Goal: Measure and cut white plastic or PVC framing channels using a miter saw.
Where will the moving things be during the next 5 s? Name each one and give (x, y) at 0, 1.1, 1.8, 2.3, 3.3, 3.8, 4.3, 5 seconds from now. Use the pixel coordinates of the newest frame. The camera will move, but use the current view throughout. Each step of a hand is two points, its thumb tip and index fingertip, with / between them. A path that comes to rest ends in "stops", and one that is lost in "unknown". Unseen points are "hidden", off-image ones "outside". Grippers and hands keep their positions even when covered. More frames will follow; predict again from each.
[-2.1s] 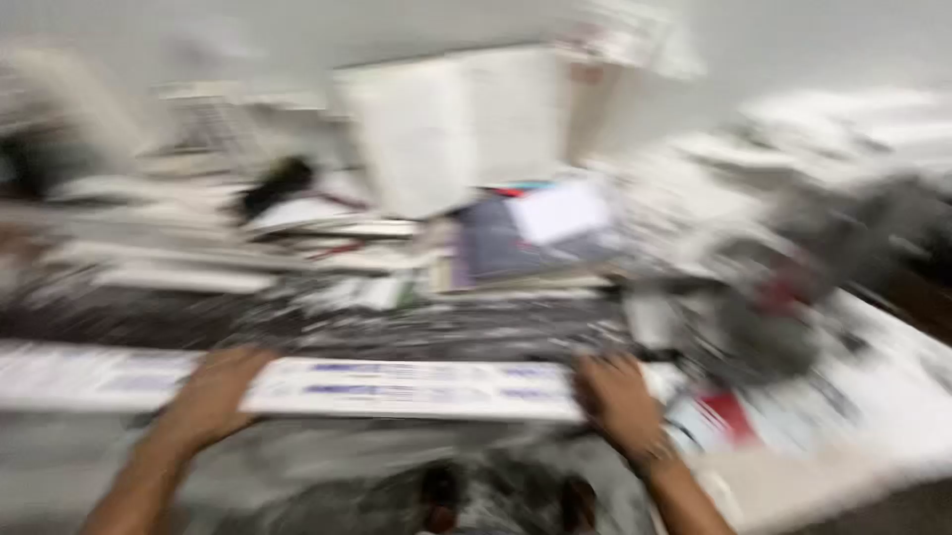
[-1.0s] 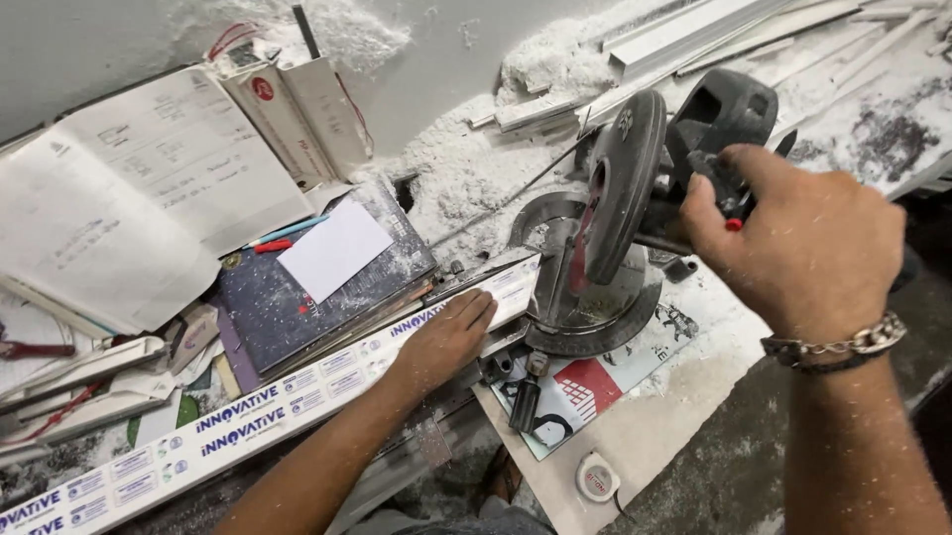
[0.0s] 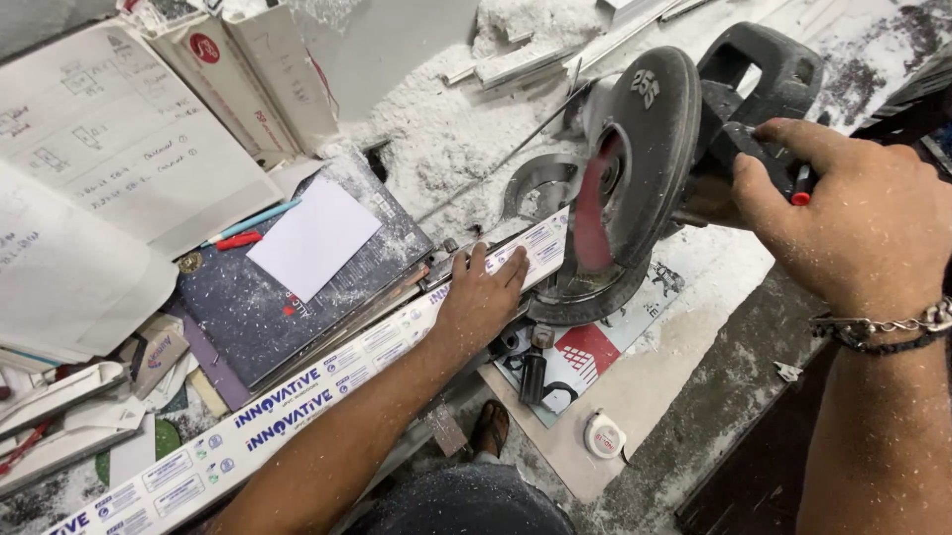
grey miter saw with red blade guard: (647, 178) (635, 186) (634, 186) (633, 185) (630, 188) (630, 188) (631, 187) (624, 196)
black marker pen with red end: (803, 186) (763, 236) (761, 233) (759, 241) (749, 259) (747, 262) (746, 266) (713, 295)
left hand: (510, 292)/(520, 259) (509, 290)/(524, 266) (511, 294)/(522, 270) (514, 298)/(519, 279) stops
right hand: (745, 170)/(784, 132) (723, 202)/(754, 175) (725, 204)/(749, 180) (730, 217)/(748, 188) (719, 227)/(738, 199) (716, 233)/(734, 205) (725, 245)/(736, 212) (699, 273)/(710, 243)

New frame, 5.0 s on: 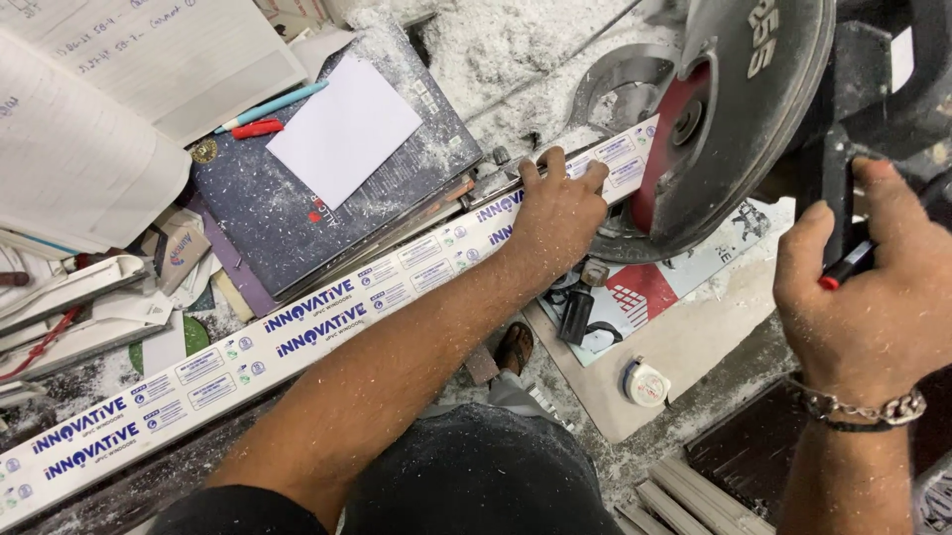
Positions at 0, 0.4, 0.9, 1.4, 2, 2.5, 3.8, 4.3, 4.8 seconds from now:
long white PVC channel with blue print: (315, 320) (314, 319) (316, 316) (297, 311) (215, 369) (83, 463) stops
grey miter saw with red blade guard: (744, 116) (733, 116) (734, 120) (750, 157) (776, 132) stops
white tape measure: (644, 385) (644, 385) (644, 385) (644, 385) (644, 385) (512, 450) hidden hidden hidden
black marker pen with red end: (848, 266) (819, 280) (802, 284) (758, 312) (664, 389) (545, 450) hidden hidden hidden
left hand: (574, 221)/(577, 213) (575, 221)/(577, 214) (575, 218)/(579, 209) (564, 224)/(585, 194) (342, 405)/(294, 336) (328, 451)/(321, 427) outside outside outside
right hand: (834, 235)/(864, 198) (812, 247)/(836, 206) (800, 247)/(826, 202) (764, 257)/(801, 225) (621, 410)/(646, 372) (518, 433)/(516, 402) unknown

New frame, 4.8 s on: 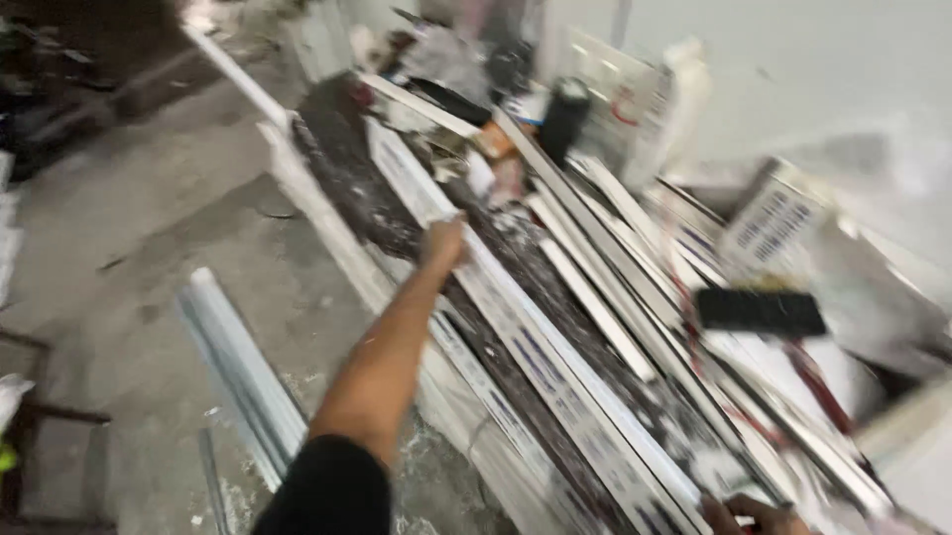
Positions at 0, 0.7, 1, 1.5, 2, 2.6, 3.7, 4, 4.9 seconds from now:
long white PVC channel with blue print: (558, 364) (558, 364) (558, 364) (558, 364) (558, 364) (558, 364) (558, 364) (558, 364) outside
left hand: (460, 225)/(455, 240) outside outside outside outside outside outside outside outside

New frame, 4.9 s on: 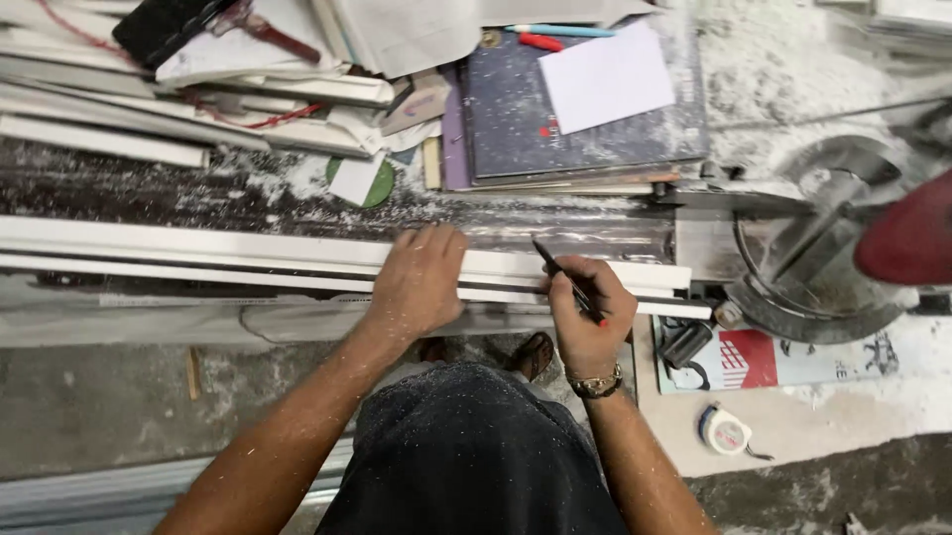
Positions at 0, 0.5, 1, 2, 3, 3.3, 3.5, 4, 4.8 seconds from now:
long white PVC channel with blue print: (283, 263) (281, 270) (282, 271) (288, 265) (295, 267) (367, 266) (398, 260) (482, 266) (489, 273)
black marker pen with red end: (571, 281) (530, 289) (534, 290) (562, 290) (604, 291) (584, 333) (578, 350) (698, 313) (646, 302)
left hand: (436, 284)/(450, 249) (442, 275)/(455, 244) (445, 273)/(457, 243) (441, 279)/(456, 245) (377, 293)/(385, 230) (307, 288)/(330, 235) (494, 300)/(509, 238) (498, 296)/(490, 233) (478, 299)/(483, 232)
right hand: (558, 277)/(557, 265) (515, 275)/(517, 271) (517, 274)/(518, 272) (546, 273)/(548, 271) (587, 276)/(583, 273) (569, 309)/(564, 301) (561, 331)/(555, 314) (680, 292)/(685, 282) (632, 280)/(633, 278)

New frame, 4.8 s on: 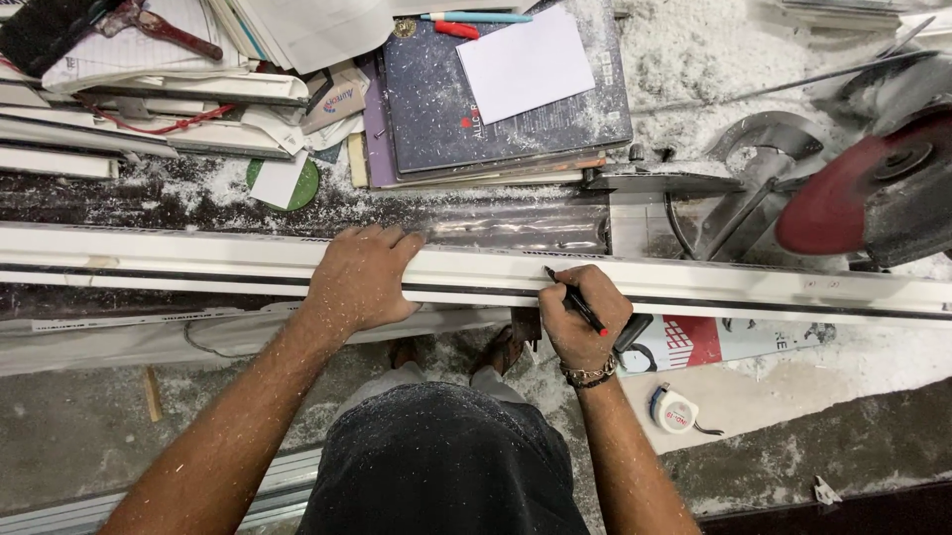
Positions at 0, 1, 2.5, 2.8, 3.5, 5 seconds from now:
long white PVC channel with blue print: (446, 276) (454, 279) (532, 271) (531, 265) (657, 279) (647, 281)
black marker pen with red end: (576, 302) (602, 304) (553, 261) (550, 316) (521, 293) (520, 306)
right hand: (561, 281)/(562, 279) (584, 284)/(587, 281) (546, 284)/(534, 238) (520, 325)/(534, 278) (507, 281)/(505, 273) (499, 285)/(499, 284)

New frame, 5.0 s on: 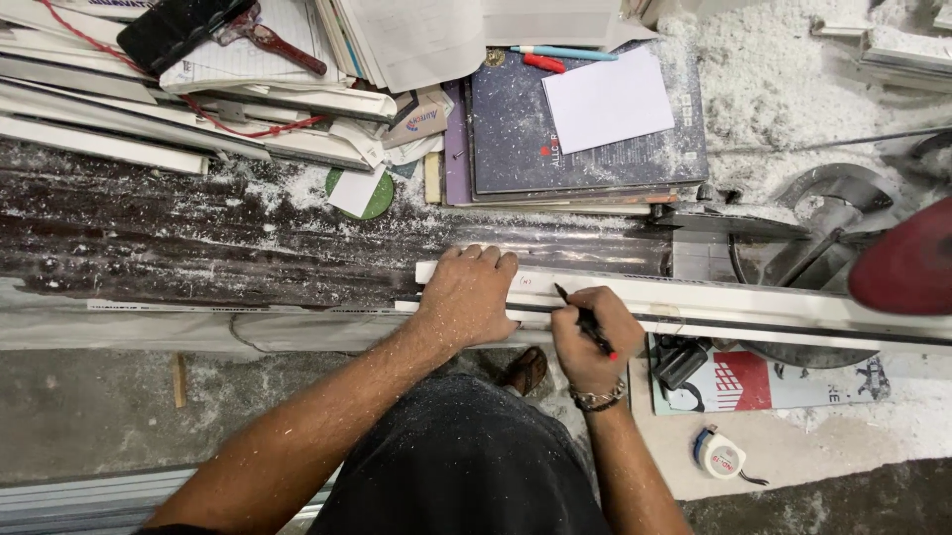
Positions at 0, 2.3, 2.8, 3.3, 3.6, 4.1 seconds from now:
long white PVC channel with blue print: (714, 311) hidden outside outside outside outside
black marker pen with red end: (588, 322) hidden hidden hidden hidden outside

